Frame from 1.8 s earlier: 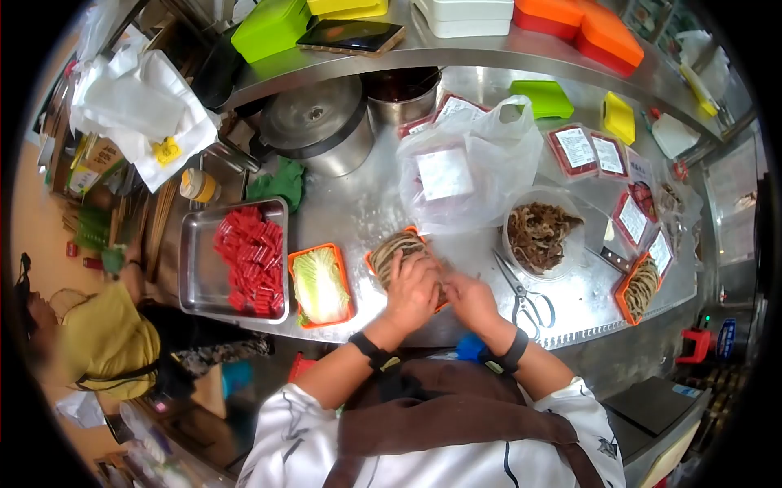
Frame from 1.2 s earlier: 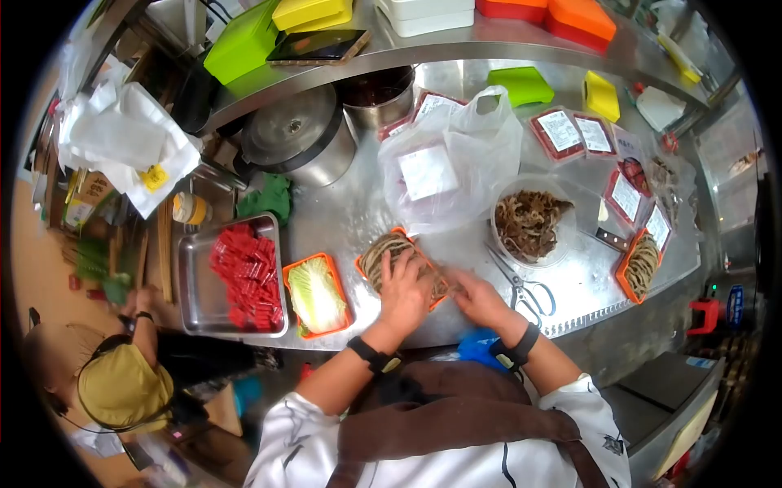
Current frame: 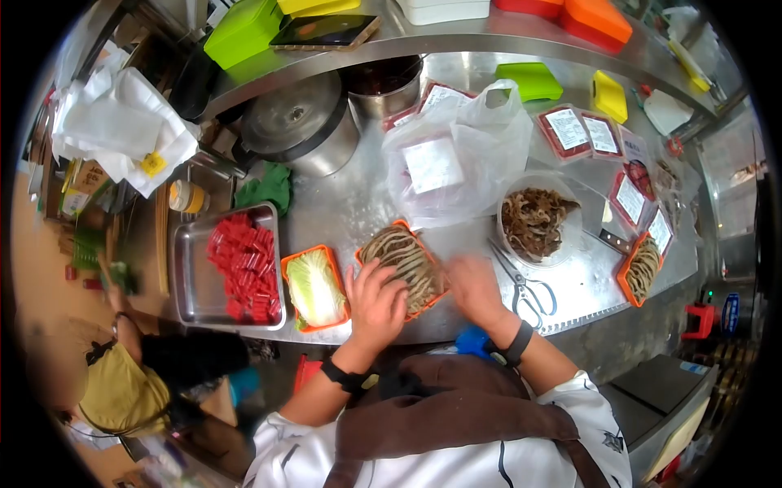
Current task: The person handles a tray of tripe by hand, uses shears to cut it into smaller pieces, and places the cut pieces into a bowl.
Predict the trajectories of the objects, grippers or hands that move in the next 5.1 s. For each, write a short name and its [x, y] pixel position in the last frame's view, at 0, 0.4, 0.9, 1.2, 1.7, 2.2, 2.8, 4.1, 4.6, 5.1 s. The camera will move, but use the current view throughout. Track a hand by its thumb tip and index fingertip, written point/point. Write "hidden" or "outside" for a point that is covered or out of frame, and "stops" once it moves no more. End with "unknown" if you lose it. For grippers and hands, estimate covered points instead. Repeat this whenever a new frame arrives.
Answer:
left hand: [403, 291]/[401, 282] [417, 306]/[422, 291] [417, 302]/[422, 288] [416, 302]/[420, 286] [384, 305]/[380, 288] [391, 318]/[392, 309] [414, 303]/[414, 299] [396, 300]/[397, 295] [386, 304]/[389, 300] [421, 310]/[425, 306]
right hand: [451, 276]/[444, 267] [447, 265]/[441, 260] [438, 275]/[434, 270] [437, 268]/[441, 254] [434, 274]/[431, 268] [437, 267]/[438, 268] [435, 284]/[432, 280] [528, 232]/[531, 230] [564, 224]/[561, 218] [548, 224]/[557, 194]

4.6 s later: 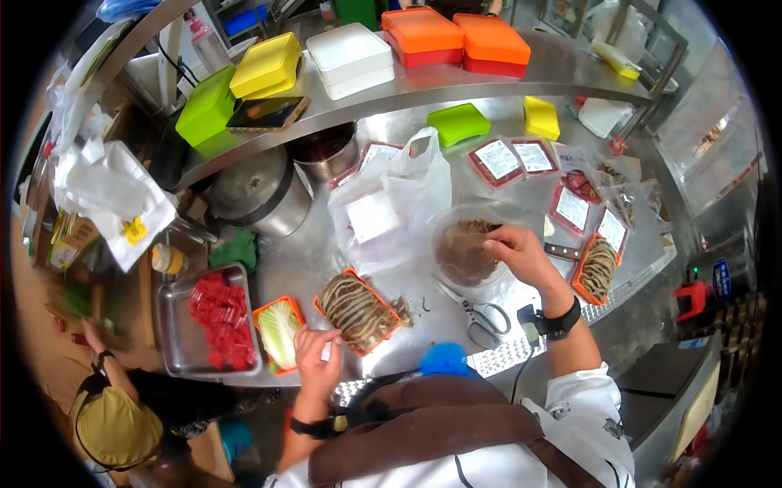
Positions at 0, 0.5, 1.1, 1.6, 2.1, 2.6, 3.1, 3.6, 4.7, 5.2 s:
long strip of tripe: hidden hidden hidden hidden hidden [459, 237] [476, 230] [529, 219] [375, 336] [369, 335]
left hand: [338, 337]/[339, 332] [368, 338]/[370, 334] [358, 342]/[359, 339] [366, 337]/[366, 333] [364, 341]/[365, 337] [349, 350]/[350, 344] [356, 350]/[356, 344] [396, 318]/[394, 297] [359, 350]/[356, 345] [351, 345]/[346, 342]
right hand: [485, 244]/[484, 241] [478, 249]/[481, 221] [493, 228]/[492, 210] [502, 244]/[503, 242] [490, 252]/[489, 243] [459, 230]/[467, 229] [486, 225]/[486, 222] [553, 171]/[544, 160] [396, 321]/[398, 317] [384, 316]/[385, 312]

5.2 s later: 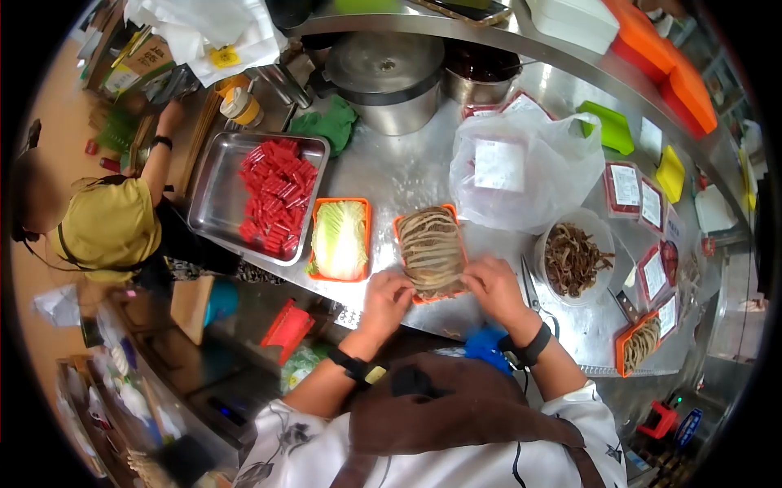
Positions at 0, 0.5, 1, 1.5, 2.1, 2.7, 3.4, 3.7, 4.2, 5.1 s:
metal kitchen shears: [534, 301] [534, 301] [534, 301] [534, 301] [569, 313] [554, 330] [518, 329] [516, 325] [515, 322] [520, 292]
long strip of tripe: [437, 288] [437, 289] [437, 286] [438, 287] [482, 275] [485, 276] [481, 272] [480, 271] [478, 271] [469, 274]
left hand: [411, 287]/[409, 282] [415, 285]/[411, 281] [415, 283]/[411, 277] [418, 287]/[417, 275] [459, 287]/[466, 275] [462, 278]/[469, 270] [462, 277]/[468, 267] unknown
right hand: [465, 277]/[468, 273] [461, 279]/[465, 275] [462, 280]/[465, 275] [463, 280]/[465, 275] [531, 324]/[537, 312] [521, 338]/[534, 320] [491, 343]/[494, 334] [490, 336]/[493, 330] [493, 329]/[490, 330] [503, 312]/[513, 301]

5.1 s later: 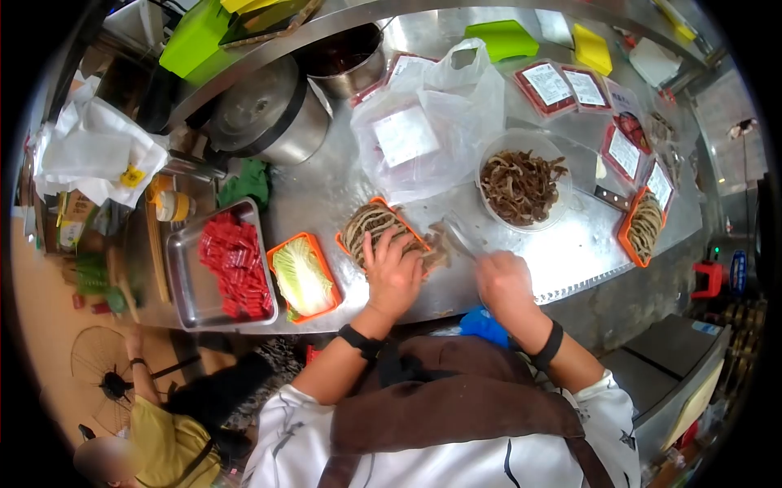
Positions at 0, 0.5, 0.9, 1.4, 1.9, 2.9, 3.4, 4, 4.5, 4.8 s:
metal kitchen shears: [472, 248] [478, 262] stops
long strip of tripe: [423, 253] hidden hidden hidden [409, 267] stops
short piece of tripe: [437, 248] [437, 248] [437, 248] [437, 248] [437, 248] [433, 236] [429, 256] [433, 315] [400, 296] [396, 289]
left hand: [417, 258]/[418, 250] [416, 255]/[414, 249] [415, 253]/[413, 247] [416, 254]/[417, 246] [400, 282]/[396, 277] [385, 295]/[384, 292] [415, 282]/[416, 261] [422, 313]/[423, 309] [393, 306]/[390, 299] [389, 297]/[384, 290]
right hand: [475, 271]/[479, 256] [427, 257]/[429, 255] [438, 257]/[431, 245] [433, 266]/[429, 256] [431, 248]/[432, 247] [448, 248]/[451, 242] [452, 249]/[457, 253] [452, 309]/[447, 306] [429, 279]/[420, 270] [424, 271]/[416, 262]

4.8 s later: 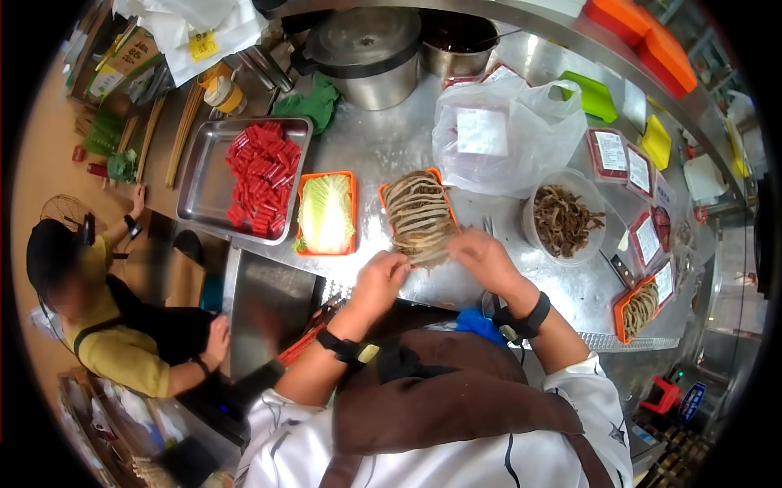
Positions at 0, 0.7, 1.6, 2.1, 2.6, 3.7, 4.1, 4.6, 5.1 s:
short piece of tripe: [428, 257] [429, 257] [424, 247] [421, 247] [416, 244] [420, 242] [420, 243] [421, 242] [430, 242]
left hand: [407, 266]/[406, 258] [405, 256]/[402, 253] [411, 250]/[404, 243] [414, 259]/[404, 257] [405, 248]/[399, 245] [421, 252]/[405, 255] [409, 250]/[402, 249] [407, 254]/[403, 254] [419, 254]/[417, 250]
right hand: [453, 255]/[449, 245] [454, 244]/[453, 240] [438, 249]/[440, 240] [436, 246]/[441, 242] [428, 249]/[440, 243] [433, 249]/[437, 245] [434, 248]/[439, 245] [439, 244]/[443, 244] [440, 253]/[447, 251]

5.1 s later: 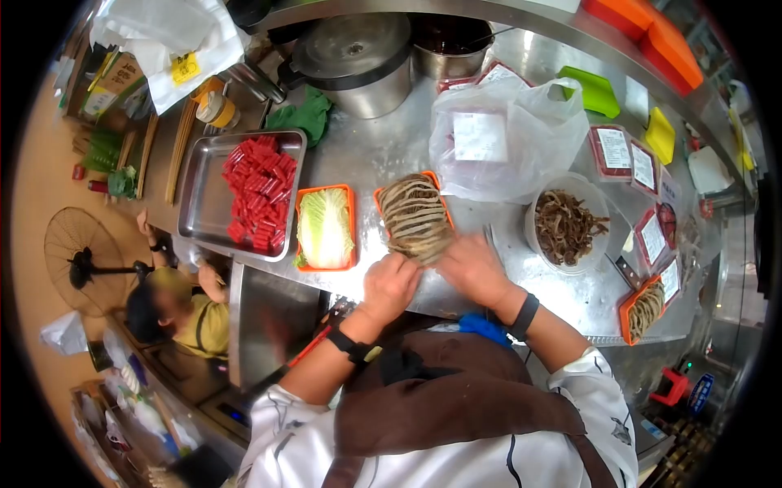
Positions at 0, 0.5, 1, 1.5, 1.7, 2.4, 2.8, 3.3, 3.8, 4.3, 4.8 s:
thin strip of tripe: hidden hidden hidden hidden hidden hidden hidden hidden [563, 218] [610, 233] [549, 269]
left hand: [419, 268]/[416, 264] [420, 266]/[415, 264] [421, 265]/[414, 265] [421, 265]/[413, 265] [421, 264]/[414, 265] [427, 272]/[432, 265] [435, 271]/[434, 266] [439, 268]/[435, 271] [444, 277]/[444, 272] [482, 260]/[484, 251] [527, 277]/[537, 260]
right hand: [440, 267]/[447, 264] [438, 265]/[442, 262] [444, 266]/[442, 260] [454, 255]/[454, 248] [450, 259]/[447, 252] [457, 253]/[454, 248] [459, 251]/[461, 246] [527, 266]/[529, 259] [556, 223]/[561, 225] [617, 232]/[613, 225] [575, 262]/[563, 254]

